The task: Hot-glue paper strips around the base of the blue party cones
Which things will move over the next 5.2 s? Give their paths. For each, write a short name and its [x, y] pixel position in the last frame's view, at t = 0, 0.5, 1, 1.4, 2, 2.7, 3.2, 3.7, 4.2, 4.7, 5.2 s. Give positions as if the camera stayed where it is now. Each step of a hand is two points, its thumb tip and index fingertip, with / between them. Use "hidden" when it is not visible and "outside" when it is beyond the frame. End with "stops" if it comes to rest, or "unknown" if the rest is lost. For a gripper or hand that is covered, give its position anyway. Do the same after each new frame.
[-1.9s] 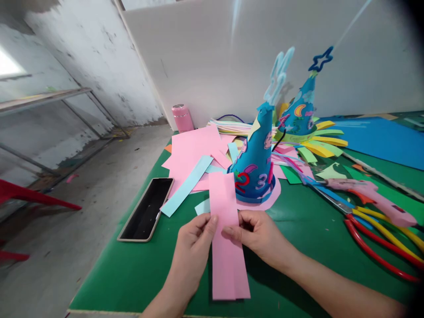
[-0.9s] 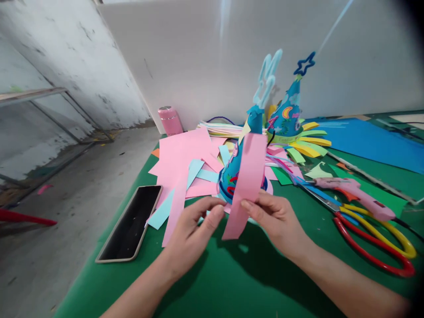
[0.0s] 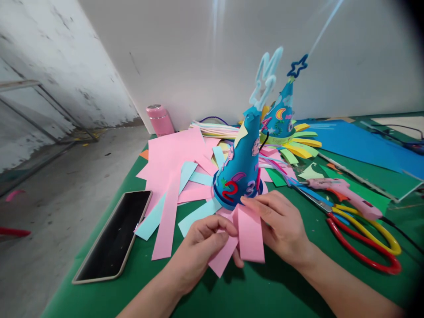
pink paper strip: [242, 234] [229, 244] [228, 232] [246, 254] [237, 243] [239, 249] [239, 249] [238, 251] [233, 261] [244, 223] [248, 221]
left hand: [234, 233]/[238, 236] [233, 225]/[242, 235] [224, 217]/[231, 228] [229, 221]/[232, 243] [233, 226]/[235, 236] [233, 226]/[232, 241] [231, 224]/[227, 246] [232, 224]/[226, 244] [240, 230]/[242, 245] [242, 242]/[237, 241] [240, 239]/[233, 255]
right hand: [254, 214]/[241, 203] [248, 222]/[238, 222] [237, 247]/[228, 248] [234, 221]/[235, 225] [237, 223]/[235, 227] [236, 222]/[237, 231] [236, 220]/[240, 231] [237, 218]/[243, 229] [233, 223]/[237, 231] [254, 199]/[257, 212] [266, 201]/[266, 208]

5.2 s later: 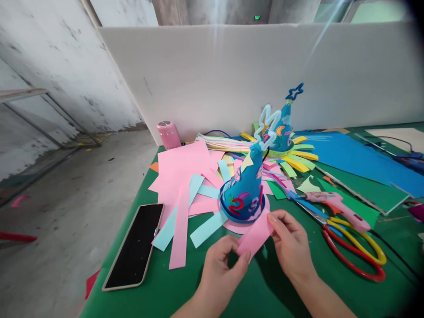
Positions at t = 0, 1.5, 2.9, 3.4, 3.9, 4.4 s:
pink paper strip: [255, 236] [256, 266] [254, 263] [245, 300] [253, 257] [253, 256]
left hand: [249, 252]/[243, 265] [259, 282]/[264, 308] [248, 288]/[258, 306] [252, 269]/[254, 284] [250, 279]/[249, 302] [254, 275]/[251, 293]
right hand: [270, 218]/[270, 224] [266, 233]/[270, 247] [263, 231]/[267, 244] [245, 264]/[251, 275] [263, 226]/[269, 240] [263, 226]/[269, 240]

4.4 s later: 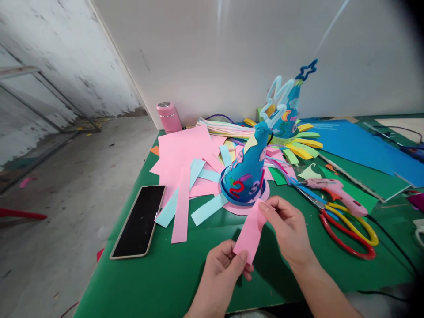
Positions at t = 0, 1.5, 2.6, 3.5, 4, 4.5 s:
pink paper strip: [250, 232] [256, 244] [238, 245] [233, 244] [234, 256] [235, 249]
pink hot glue gun: [336, 190] [336, 190] [336, 190] [332, 188] [309, 198] [270, 215]
left hand: [251, 248]/[247, 264] [250, 269]/[249, 278] [242, 223]/[236, 235] [235, 224]/[232, 236] [236, 228]/[239, 236] [228, 225]/[232, 230]
right hand: [263, 205]/[267, 218] [265, 216]/[271, 229] [325, 211]/[326, 202] [335, 199]/[339, 194] unknown

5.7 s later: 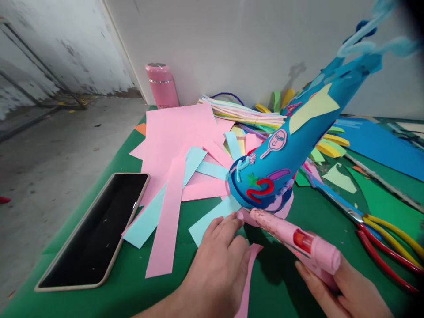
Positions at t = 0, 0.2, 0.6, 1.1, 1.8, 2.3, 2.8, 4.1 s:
right hand: [299, 264]/[294, 241] [301, 265]/[293, 240] [298, 264]/[288, 234] [298, 263]/[287, 234] [299, 264]/[286, 239] [299, 263]/[286, 238] [299, 260]/[286, 238] [306, 268]/[291, 239]

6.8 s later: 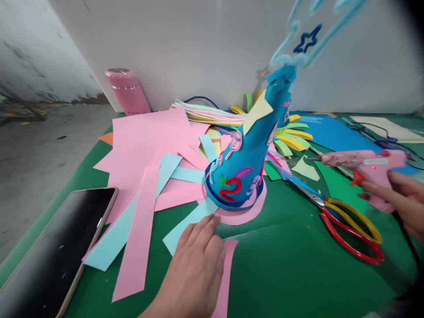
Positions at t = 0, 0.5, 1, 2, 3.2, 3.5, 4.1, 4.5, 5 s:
pink paper strip: [226, 278] [226, 278] [226, 278] [208, 264] [210, 251] [207, 245] [211, 245] [212, 248] [213, 249]
left hand: [216, 251]/[221, 255] [218, 250]/[223, 256] [217, 248]/[221, 257] [211, 221]/[215, 221] [208, 226]/[218, 228] [206, 223]/[212, 224] [209, 226]/[218, 222] [214, 227]/[222, 216] [214, 229]/[221, 216]

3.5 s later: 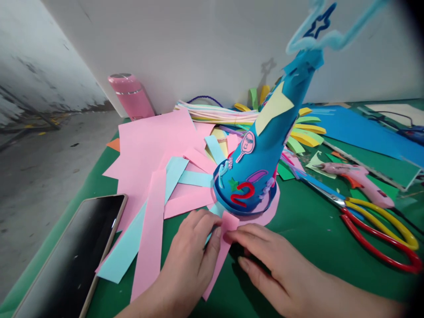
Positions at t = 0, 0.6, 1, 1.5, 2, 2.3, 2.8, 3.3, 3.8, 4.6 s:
pink paper strip: [221, 254] [225, 253] [227, 256] [228, 257] [226, 257] [226, 257] [227, 258] stops
left hand: [219, 230]/[225, 230] [222, 233]/[231, 228] [227, 234]/[234, 221] [227, 236]/[233, 221] [211, 233]/[226, 226] [211, 234]/[226, 226] [211, 237]/[228, 225] [216, 237]/[234, 222] [216, 238]/[234, 221] [212, 243]/[230, 227]
right hand: [246, 265]/[223, 239] [244, 247]/[228, 231] [244, 245]/[230, 235] [246, 247]/[232, 240] [247, 245]/[229, 228] [249, 244]/[230, 227] [249, 244]/[232, 226] [250, 244]/[231, 224] [250, 245]/[231, 222] [250, 253]/[234, 230]

